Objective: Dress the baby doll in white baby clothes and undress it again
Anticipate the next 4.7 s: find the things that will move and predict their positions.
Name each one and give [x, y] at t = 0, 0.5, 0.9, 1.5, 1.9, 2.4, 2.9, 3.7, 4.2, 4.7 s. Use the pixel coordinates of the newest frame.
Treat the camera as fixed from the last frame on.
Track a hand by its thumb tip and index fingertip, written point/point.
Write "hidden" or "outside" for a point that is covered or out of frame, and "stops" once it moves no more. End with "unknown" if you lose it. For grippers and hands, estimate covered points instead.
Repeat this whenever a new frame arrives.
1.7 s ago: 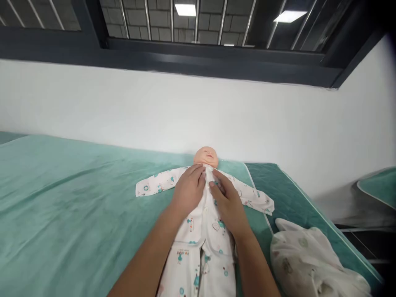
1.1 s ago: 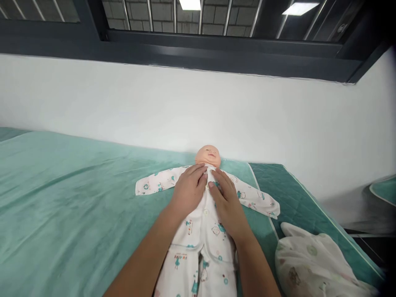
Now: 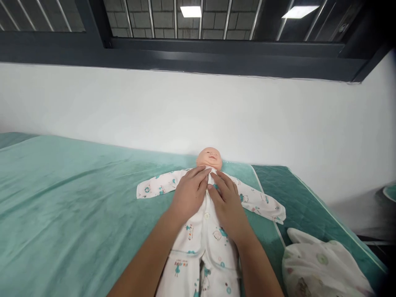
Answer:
left hand: [206, 177]/[213, 170] [206, 178]/[214, 171] [206, 179]/[213, 174] [205, 191]/[211, 186] [206, 192]/[212, 186] [207, 192]/[212, 186] [204, 193]/[213, 187] [205, 192]/[211, 190] [206, 195]/[209, 197] [207, 195]/[209, 199]
right hand: [212, 186]/[210, 173] [212, 186]/[213, 172] [221, 182]/[220, 175] [222, 190]/[219, 189] [217, 195]/[215, 194] stops

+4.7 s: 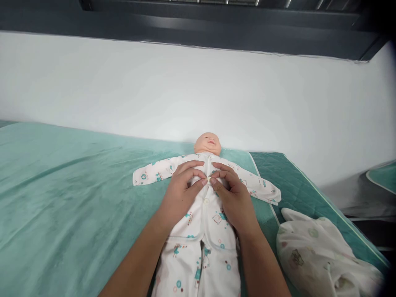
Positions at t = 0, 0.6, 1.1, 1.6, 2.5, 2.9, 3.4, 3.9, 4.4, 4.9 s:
left hand: [205, 179]/[207, 182] [203, 179]/[206, 182] [202, 180]/[206, 183] [201, 180]/[206, 183] [201, 178]/[205, 181] [206, 180]/[212, 182] [204, 200]/[206, 203] [206, 200]/[205, 204] [202, 198]/[203, 203] [204, 201]/[205, 204]
right hand: [213, 179]/[211, 179] [213, 180]/[212, 180] [213, 181]/[212, 180] [213, 182]/[209, 180] [214, 185]/[206, 167] [222, 180]/[215, 175] [214, 193]/[213, 197] [212, 200]/[209, 203] stops

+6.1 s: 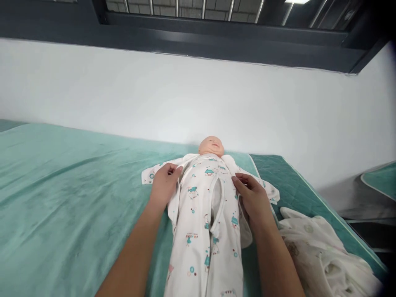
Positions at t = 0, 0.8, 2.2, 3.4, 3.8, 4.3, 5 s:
white printed baby shirt: [177, 191] [169, 201] [172, 196] [171, 199] [168, 200] [245, 204] [246, 199]
left hand: [180, 167]/[179, 173] [175, 168]/[183, 159] [166, 167]/[171, 162] [177, 170]/[178, 159] [170, 167]/[171, 157] [192, 163]/[199, 155] [232, 176]/[235, 172]
right hand: [236, 177]/[236, 176] [236, 171]/[231, 166] [191, 167]/[186, 166] [214, 158]/[212, 153] [232, 173]/[234, 166] [243, 172]/[241, 169] [246, 170]/[242, 170]

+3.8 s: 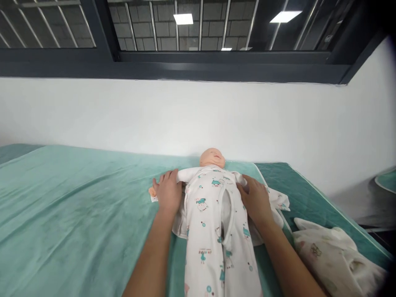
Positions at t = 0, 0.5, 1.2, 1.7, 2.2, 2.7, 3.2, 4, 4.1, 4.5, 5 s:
baby doll: [212, 161] [212, 161] [210, 161] [208, 160] [201, 154] [201, 155] [213, 176] stops
white printed baby shirt: [181, 214] [257, 216] [257, 211] [257, 210] [253, 206] [255, 205] [267, 210] stops
white printed baby pants: [215, 231] [215, 231] [215, 231] [215, 231] [215, 231] [215, 231] [215, 231] [216, 242] [217, 245] [222, 263] [224, 276]
left hand: [179, 180]/[179, 170] [201, 176]/[208, 168] [241, 187]/[243, 183] [242, 189]/[245, 186] [234, 173]/[238, 170] [240, 175]/[240, 168] [239, 173]/[236, 167] [208, 193]/[216, 186] [209, 191]/[216, 185] [220, 192]/[214, 183] [220, 192]/[211, 198]
right hand: [241, 184]/[242, 176] [252, 182]/[249, 178] [255, 179]/[250, 179] [258, 180]/[252, 180] [264, 179]/[259, 179] [265, 180]/[262, 175] [256, 175]/[255, 166] [220, 193]/[220, 176] [220, 193]/[221, 180] [221, 193]/[225, 185] [219, 200]/[224, 201]

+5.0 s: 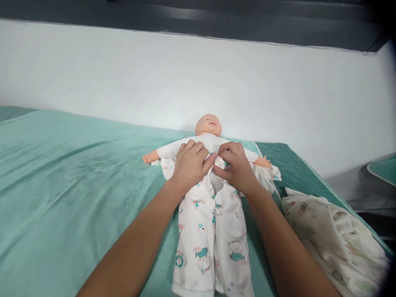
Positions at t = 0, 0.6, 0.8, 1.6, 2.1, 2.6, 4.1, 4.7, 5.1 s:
white printed baby pants: [212, 221] [210, 236] [211, 239] [214, 253] [209, 234] [210, 225] [214, 232] [213, 233] [214, 226]
left hand: [216, 155]/[206, 162] [208, 153]/[202, 158] [205, 154]/[200, 161] [197, 166]/[190, 181] [179, 169]/[190, 160] [184, 177]/[194, 156] [183, 178]/[186, 177] [180, 181]/[186, 177] [187, 183]/[189, 174]
right hand: [214, 164]/[218, 164] [218, 164]/[226, 162] [219, 168]/[228, 170] [228, 176]/[235, 181] [230, 184]/[235, 167] [236, 171]/[235, 173] [225, 181]/[232, 182] [233, 191]/[235, 188] [224, 200]/[232, 183]

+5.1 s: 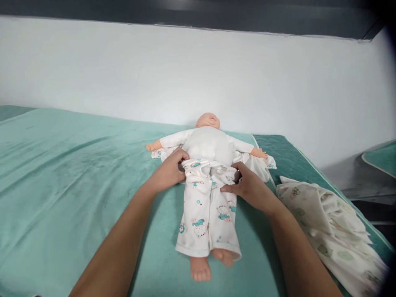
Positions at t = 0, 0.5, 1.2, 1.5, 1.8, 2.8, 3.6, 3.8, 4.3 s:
white printed baby pants: [209, 206] [201, 192] [202, 192] [203, 187] [202, 201] [217, 271] hidden hidden hidden
left hand: [186, 174]/[187, 165] [181, 166]/[185, 161] [185, 174]/[185, 169] [184, 176]/[187, 169] [177, 204]/[182, 194] outside/[210, 296] unknown
right hand: [221, 187]/[228, 172] [221, 171]/[227, 168] [218, 178]/[230, 181] [219, 177]/[231, 181] [223, 218]/[224, 204] outside unknown

